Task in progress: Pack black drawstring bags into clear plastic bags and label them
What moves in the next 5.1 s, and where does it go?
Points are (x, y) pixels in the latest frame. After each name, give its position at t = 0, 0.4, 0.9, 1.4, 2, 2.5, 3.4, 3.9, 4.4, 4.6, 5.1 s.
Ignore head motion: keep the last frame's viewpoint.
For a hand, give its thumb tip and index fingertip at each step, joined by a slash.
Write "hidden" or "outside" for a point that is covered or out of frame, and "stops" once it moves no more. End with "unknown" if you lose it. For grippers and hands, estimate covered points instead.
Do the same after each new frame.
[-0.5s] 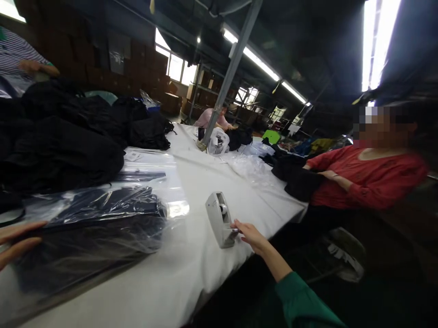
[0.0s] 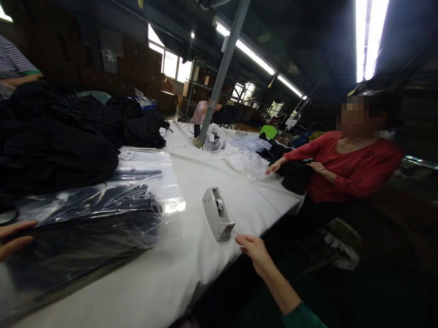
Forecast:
black drawstring bag in clear plastic bag: hidden hidden (81, 229) (64, 238) (60, 235) (77, 223) (95, 225) (110, 182) (102, 235) (107, 231) (113, 237)
strip of clear tape: (234, 234) (236, 247) hidden hidden hidden hidden hidden hidden hidden hidden hidden
right hand: (237, 234)/(235, 238) (238, 245)/(240, 256) outside/(26, 303) (34, 222)/(54, 215) (39, 223)/(51, 222) (72, 190)/(86, 194) (121, 213)/(121, 193) (136, 211)/(134, 215) (163, 236)/(153, 224) (142, 236)/(140, 204) (172, 232)/(166, 215)

